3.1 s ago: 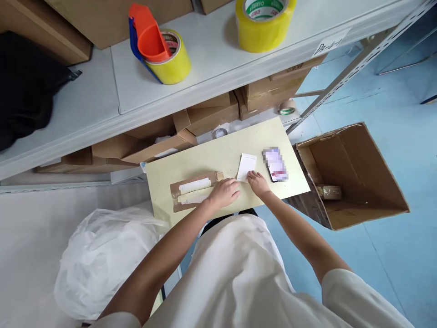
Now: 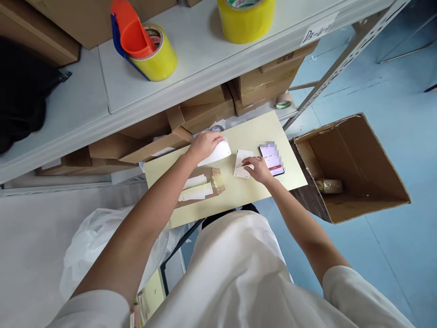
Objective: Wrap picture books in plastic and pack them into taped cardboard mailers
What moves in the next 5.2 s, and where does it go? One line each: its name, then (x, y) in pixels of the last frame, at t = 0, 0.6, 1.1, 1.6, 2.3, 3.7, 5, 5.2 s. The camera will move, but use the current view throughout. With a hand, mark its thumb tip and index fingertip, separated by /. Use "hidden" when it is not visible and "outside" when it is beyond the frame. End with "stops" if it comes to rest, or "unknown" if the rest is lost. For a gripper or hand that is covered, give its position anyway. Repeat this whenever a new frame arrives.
white adhesive label: (216, 151) (205, 194) (161, 209) (151, 226) (133, 227) (200, 182) (196, 213) (193, 194)
left hand: (222, 139)/(224, 142) (183, 193)/(192, 188) (136, 250)/(149, 238) (114, 267)/(129, 259) (121, 264)/(133, 264) (125, 157)/(117, 147) (172, 221)/(176, 222) (173, 203)/(176, 203)
right hand: (246, 167)/(241, 164) (204, 189)/(211, 169) (147, 250)/(140, 242) (140, 256)/(131, 249) (130, 264)/(128, 258) (196, 193)/(201, 192) (200, 209)/(211, 212) (201, 192)/(206, 195)

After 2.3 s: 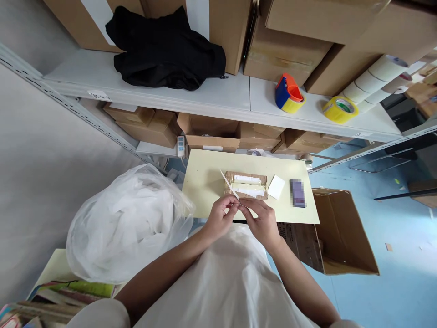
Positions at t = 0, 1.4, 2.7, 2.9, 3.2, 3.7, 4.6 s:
white adhesive label: (230, 186) (277, 176) (252, 204) (248, 190) (246, 186) stops
left hand: (240, 204)/(239, 210) (216, 137)/(213, 128) (238, 200)/(236, 204) (235, 188)/(235, 189) (235, 181)/(234, 179) (235, 181)/(229, 175) (244, 186)/(242, 173)
right hand: (242, 208)/(237, 204) (285, 182)/(281, 185) (266, 199)/(268, 207) (262, 189)/(262, 194) (258, 182)/(258, 185) (256, 183)/(258, 180) (248, 190)/(255, 179)

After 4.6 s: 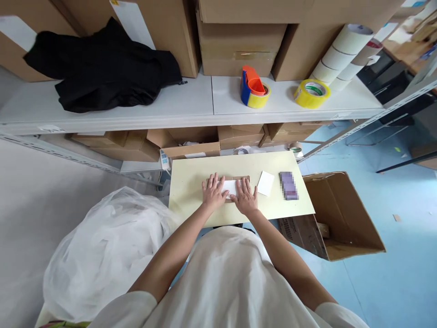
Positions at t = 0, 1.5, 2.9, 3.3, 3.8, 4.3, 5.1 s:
small taped cardboard mailer: (229, 190) (233, 195) hidden (344, 211) hidden hidden hidden
white adhesive label: (229, 188) (232, 196) hidden hidden hidden hidden hidden
left hand: (227, 191)/(224, 177) (218, 200)/(212, 191) (356, 208)/(350, 193) (277, 210)/(266, 208) (257, 231)/(248, 229) (217, 254)/(213, 244) outside
right hand: (232, 195)/(238, 181) (246, 199)/(252, 195) unknown

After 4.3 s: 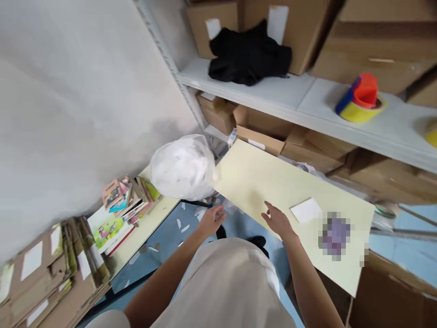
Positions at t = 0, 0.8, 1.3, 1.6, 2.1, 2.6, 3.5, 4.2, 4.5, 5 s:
small pink picture book: (111, 193) (111, 193) (111, 193) (110, 195) (118, 196) (106, 211) (202, 186) (257, 181) (258, 181) (260, 174)
left hand: (226, 214)/(227, 207) (141, 227)/(142, 222) (102, 224)/(100, 221) (99, 209)/(99, 207) (108, 207)/(108, 207) (90, 227)/(96, 225) (185, 197)/(191, 195) (238, 183)/(238, 183) (239, 179)/(240, 180) (241, 171)/(248, 178)
right hand: (265, 213)/(266, 202) (161, 193)/(159, 193) (116, 207)/(112, 202) (107, 202)/(110, 194) (110, 200)/(113, 196) (93, 202)/(104, 199) (207, 170)/(211, 171) (278, 173)/(276, 175) (281, 178)/(277, 173) (277, 168)/(275, 169)

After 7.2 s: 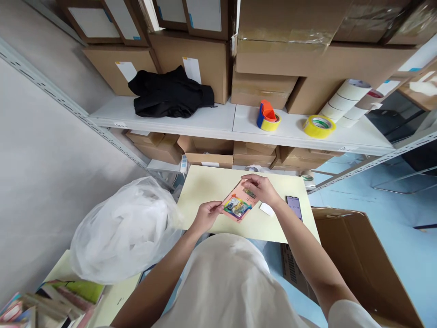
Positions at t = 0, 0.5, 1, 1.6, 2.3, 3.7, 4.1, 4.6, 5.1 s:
small pink picture book: (240, 200) (239, 198) (227, 195) (198, 180) (196, 178) hidden (196, 176) stops
orange and blue tape dispenser: (268, 117) (268, 117) (268, 117) (268, 117) (268, 117) (272, 116) (270, 180) (255, 204) (262, 206)
left hand: (225, 207)/(227, 207) (227, 210)/(229, 205) (216, 201)/(216, 194) (189, 184)/(193, 181) (188, 183)/(191, 180) (273, 121)/(267, 116) (267, 192)/(260, 178) (254, 214)/(252, 204) (259, 217)/(253, 207)
right hand: (245, 184)/(242, 180) (250, 202)/(246, 195) (236, 197)/(233, 191) (204, 182)/(202, 181) (206, 190)/(207, 184) (277, 123)/(282, 121) (271, 192)/(280, 184) (257, 216)/(263, 209) (264, 216)/(271, 211)

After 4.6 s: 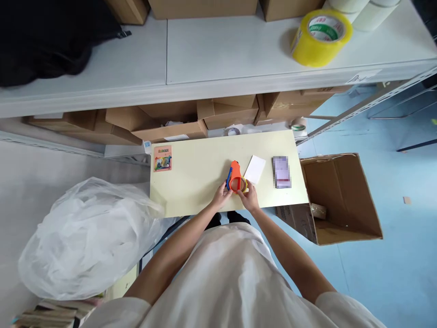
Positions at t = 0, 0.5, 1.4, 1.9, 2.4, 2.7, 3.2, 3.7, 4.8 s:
white plastic wrapping sheet: hidden hidden hidden (82, 243) (62, 251) (7, 286) outside outside (186, 195)
left hand: (235, 190)/(232, 178) (241, 190)/(235, 179) (182, 224)/(181, 215) (84, 248)/(82, 233) (52, 247)/(68, 238) (51, 281)/(7, 256) outside outside (167, 202)/(168, 187)
right hand: (238, 190)/(246, 180) (247, 189)/(255, 179) (207, 195)/(205, 194) (118, 228)/(114, 223) (92, 239)/(94, 236) (29, 263)/(34, 254) outside outside/(25, 244) (212, 201)/(216, 185)

